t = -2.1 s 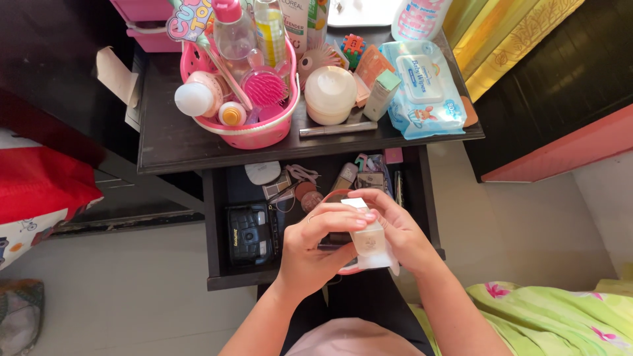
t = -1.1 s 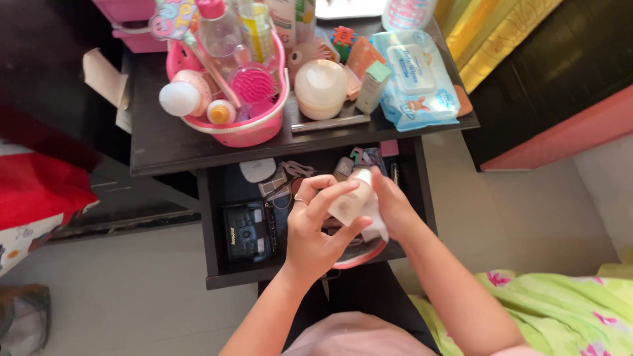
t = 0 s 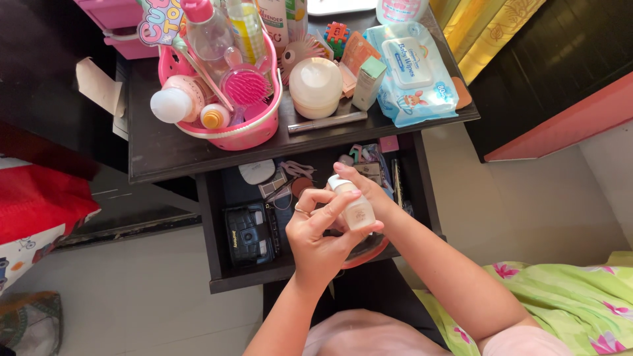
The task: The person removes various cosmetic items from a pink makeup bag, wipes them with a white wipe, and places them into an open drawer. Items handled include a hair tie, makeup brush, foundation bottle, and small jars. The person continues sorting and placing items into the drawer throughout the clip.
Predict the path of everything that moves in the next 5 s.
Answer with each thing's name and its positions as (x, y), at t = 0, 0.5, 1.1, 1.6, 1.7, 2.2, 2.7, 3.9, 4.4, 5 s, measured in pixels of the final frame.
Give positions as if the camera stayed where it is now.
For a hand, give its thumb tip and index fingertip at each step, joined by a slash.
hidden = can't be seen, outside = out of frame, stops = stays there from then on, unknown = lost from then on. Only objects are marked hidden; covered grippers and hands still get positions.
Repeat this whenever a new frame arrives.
foundation bottle with square white cap: (353, 204) (349, 192) (339, 187) (339, 193) (332, 189) (323, 184) (327, 179) (287, 173) (294, 171) (294, 172)
white wipe: hidden hidden (349, 145) (347, 155) (348, 165) (347, 205) (367, 206) (382, 203) (388, 204) (371, 214)
left hand: (375, 223)/(351, 192) (355, 201)/(358, 172) (335, 194)/(330, 160) (338, 195)/(333, 162) (322, 188)/(326, 163) (335, 200)/(309, 163) (339, 198)/(310, 158) (282, 189)/(287, 164) (284, 182)/(289, 162) (284, 179)/(288, 162)
right hand: (338, 166)/(341, 194) (356, 154)/(356, 169) (356, 198)/(347, 163) (352, 190)/(326, 169) (343, 211)/(317, 192) (341, 225)/(352, 203) (368, 203)/(369, 198) (362, 198)/(393, 210) (349, 224)/(343, 220) (330, 218)/(332, 224)

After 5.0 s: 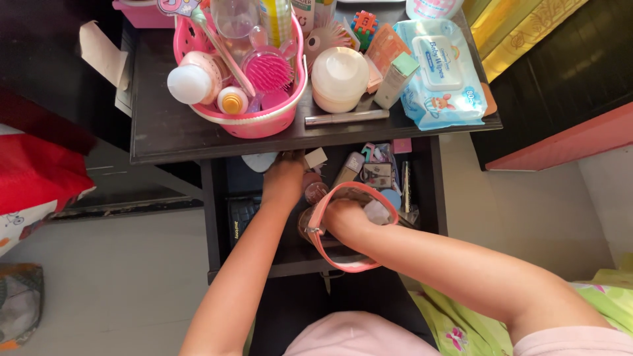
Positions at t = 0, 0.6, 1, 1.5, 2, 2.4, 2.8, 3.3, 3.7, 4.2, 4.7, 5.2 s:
foundation bottle with square white cap: (306, 162) (306, 163) (305, 166) (309, 182) stops
white wipe: (377, 212) (369, 203) (357, 217) (401, 229) (421, 209) (431, 182) (408, 176) (393, 174) (397, 171) (399, 172) (402, 173) (411, 176)
clear pink-trimmed makeup bag: (348, 226) (348, 226) (348, 226) (365, 217) (355, 228) (354, 233) (356, 236) (353, 236) (352, 224) (340, 225) (337, 228) (334, 220)
bunch of pink lip gloss and makeup pencils: hidden hidden (345, 215) (372, 210) (397, 185) (432, 151) (387, 162) (377, 163) (384, 161) (385, 161) stops
brown tube and purple pen bunch: (348, 234) (348, 234) (348, 234) (348, 234) (348, 234) (348, 234) (348, 234) (348, 234) hidden hidden hidden (361, 212)
left hand: (295, 169)/(300, 151) (307, 180)/(301, 150) (306, 189)/(299, 164) (346, 218)/(340, 191) (322, 241)/(320, 219) (320, 254)/(320, 227) (318, 262)/(321, 235) (312, 265)/(315, 235) (344, 213)/(350, 222) (355, 231)/(349, 228) (366, 235)/(357, 216) (350, 227)/(348, 210)
right hand: (334, 212)/(336, 218) (326, 217)/(326, 210) (356, 229)/(364, 223) (371, 221)/(381, 214) (396, 198)/(397, 186) (422, 161)/(421, 144) (385, 171)/(397, 174) (372, 174)/(372, 168) (376, 167)/(376, 157) (379, 170)/(377, 160) (380, 168)/(379, 164) (392, 170)/(393, 162)

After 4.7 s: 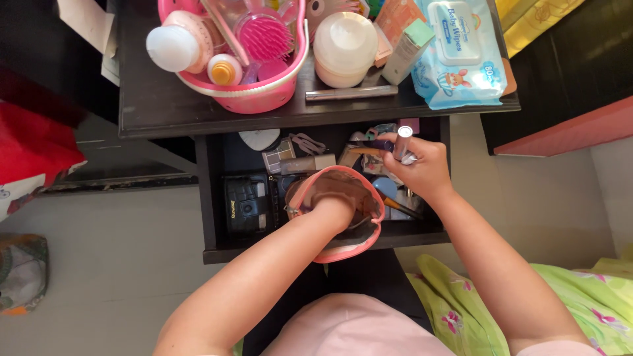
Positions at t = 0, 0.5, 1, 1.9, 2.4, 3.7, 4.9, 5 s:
white wipe: (408, 158) (417, 161) (407, 169) (370, 210) (380, 182) (421, 189) (426, 194) (395, 208)
bunch of pink lip gloss and makeup pencils: (390, 147) (400, 146) (429, 141) (348, 203) (315, 215) hidden (346, 203) (346, 203)
brown tube and purple pen bunch: hidden (362, 198) (295, 133) (281, 155) (282, 169) (362, 202) (343, 221) (343, 221)
left hand: (367, 221)/(357, 201) (349, 214)/(348, 196) (314, 153)/(311, 137) (268, 152)/(267, 101) (242, 136)/(286, 129) (351, 214)/(362, 200) (317, 215)/(308, 182) (311, 220)/(308, 189)
right hand: (384, 152)/(383, 147) (396, 154)/(397, 145) (415, 141)/(414, 131) (360, 215)/(355, 200) (339, 214)/(342, 213) (376, 235)/(370, 222) (371, 228)/(371, 220) (371, 209)/(373, 191)

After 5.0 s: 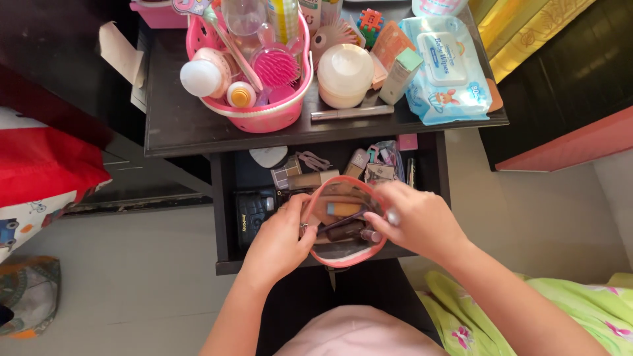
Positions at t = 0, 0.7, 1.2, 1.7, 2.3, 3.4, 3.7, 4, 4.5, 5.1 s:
white wipe: (393, 217) (425, 231) (412, 209) (409, 188) (391, 183) (373, 221) (365, 224) (364, 233) (361, 250) (358, 276)
clear pink-trimmed makeup bag: (344, 221) (355, 225) (331, 206) (262, 197) (221, 195) (315, 205) (320, 187) (288, 205) (286, 205) (291, 201)
bunch of pink lip gloss and makeup pencils: (346, 214) (353, 222) (334, 211) (264, 201) (242, 205) (316, 206) (296, 197) hidden hidden hidden
left hand: (314, 229)/(312, 200) (326, 282)/(319, 187) (314, 237)/(297, 211) (256, 219)/(243, 210) (230, 222)/(210, 221) (299, 215)/(283, 210) (281, 231)/(259, 183) (241, 218)/(274, 177) (229, 206)/(273, 166) (240, 200)/(269, 177)
right hand: (370, 218)/(371, 200) (401, 205)/(393, 212) (375, 186)/(372, 194) (384, 170)/(389, 178) (370, 186)/(368, 179) (344, 210)/(342, 196) (354, 197)/(353, 177) (336, 251)/(322, 201) (316, 254)/(315, 218) (318, 264)/(307, 259)

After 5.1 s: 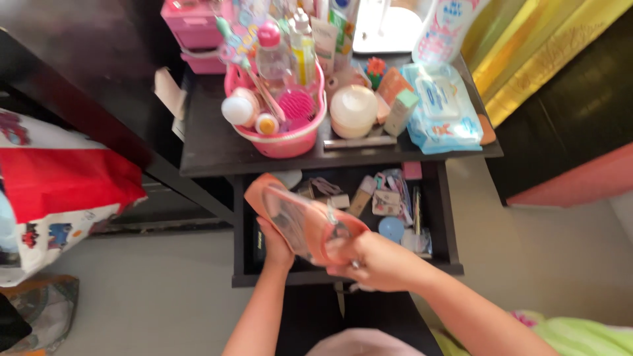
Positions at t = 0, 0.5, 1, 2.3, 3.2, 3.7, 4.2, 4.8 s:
white wipe: (364, 286) hidden hidden hidden hidden hidden hidden (429, 239)
clear pink-trimmed makeup bag: (305, 222) (297, 230) (313, 221) (342, 228) (340, 222) (351, 232) (351, 231) (327, 222)
left hand: (258, 220)/(286, 202) (255, 211)/(291, 198) (259, 205)/(294, 192) (310, 207)/(320, 209) (309, 199)/(320, 202) (316, 203)/(326, 203) (313, 201)/(326, 207) (288, 206)/(302, 207)
right hand: (328, 273)/(318, 269) (313, 276)/(317, 228) (330, 258)/(335, 237) (352, 227)/(343, 214) (353, 238)/(360, 245) (343, 238)/(324, 214) (346, 243)/(329, 224) (379, 260)/(378, 259)

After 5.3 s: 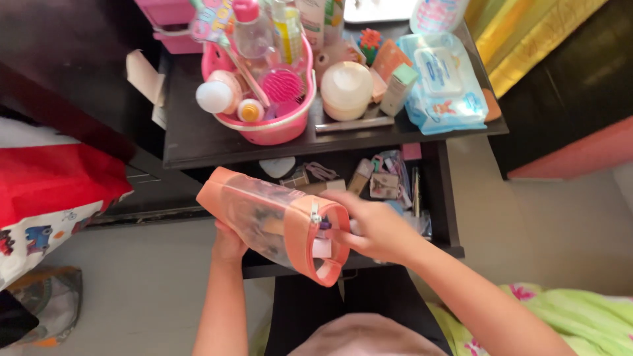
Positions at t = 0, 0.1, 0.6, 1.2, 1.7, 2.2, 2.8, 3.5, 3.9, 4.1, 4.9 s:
foundation bottle with square white cap: (322, 187) (322, 187) (322, 187) (322, 187) (322, 187) (322, 187) (322, 187) (314, 188) (332, 189) (365, 177) hidden
white wipe: (358, 229) (355, 269) (343, 263) (371, 233) (401, 163) (435, 150) (327, 213) (375, 195) (405, 184) (403, 200) (325, 224)
clear pink-trimmed makeup bag: (275, 223) (277, 224) (258, 219) (272, 202) (265, 204) (262, 202) (265, 198) (254, 205) stops
small beige bottle with pale pink cap: (359, 178) (359, 178) (359, 178) (359, 178) (354, 187) (360, 175) (326, 187) (264, 209) (262, 208) (264, 209) hidden
small box with Eiffel Tower print: (385, 185) (385, 185) (385, 185) (385, 185) (372, 200) (359, 215) (357, 220) stops
left hand: (229, 213)/(242, 187) (227, 203)/(231, 177) (305, 252)/(218, 212) (285, 226)/(279, 172) (272, 222)/(264, 168) (276, 222)/(264, 157) (282, 230)/(276, 169) (253, 234)/(240, 172) (255, 230)/(244, 173) (258, 230)/(245, 175) (250, 227)/(227, 203)
right hand: (332, 235)/(324, 195) (325, 229)/(329, 242) (303, 214)/(290, 213) (322, 214)/(318, 201) (363, 179)/(357, 178) (377, 170)/(366, 161) (267, 208)/(278, 188) (337, 198)/(338, 185) (349, 199)/(350, 185) (375, 191)/(379, 169) (263, 246)/(252, 230)

